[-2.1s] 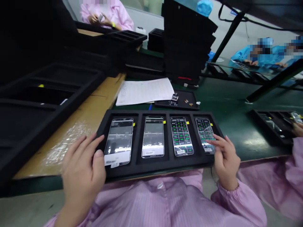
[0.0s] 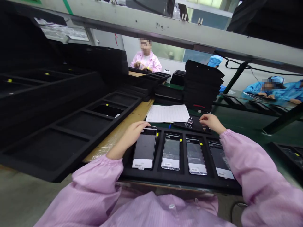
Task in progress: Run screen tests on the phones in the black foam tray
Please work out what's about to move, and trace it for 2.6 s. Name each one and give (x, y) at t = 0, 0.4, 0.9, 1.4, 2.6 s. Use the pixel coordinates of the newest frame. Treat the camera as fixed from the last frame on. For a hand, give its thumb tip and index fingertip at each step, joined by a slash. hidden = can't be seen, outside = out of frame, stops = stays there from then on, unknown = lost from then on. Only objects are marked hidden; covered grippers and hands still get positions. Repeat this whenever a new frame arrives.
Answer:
smartphone with yellow tab and white label: (145, 148) (140, 141) (159, 143) (167, 150) (145, 149)
small metal ejector pin with ring: (204, 124) (201, 160) (180, 170) (180, 180) (192, 161)
left hand: (147, 123)/(151, 129) (145, 140)/(144, 136) (157, 140)/(156, 135) (165, 145)/(163, 139) (174, 154)/(168, 139)
right hand: (197, 120)/(199, 121) (200, 156)/(199, 157) (180, 164)/(183, 170) (177, 178)/(179, 174) (195, 159)/(192, 158)

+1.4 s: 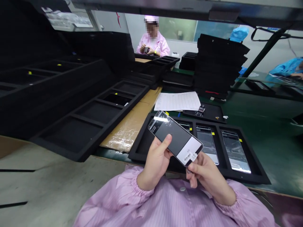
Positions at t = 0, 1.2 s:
smartphone with yellow tab and white label: (175, 139) (153, 137)
small metal ejector pin with ring: (189, 169) (202, 151)
left hand: (173, 134)/(171, 128) (182, 142)/(176, 128)
right hand: (186, 167)/(188, 162) (205, 149)/(202, 147)

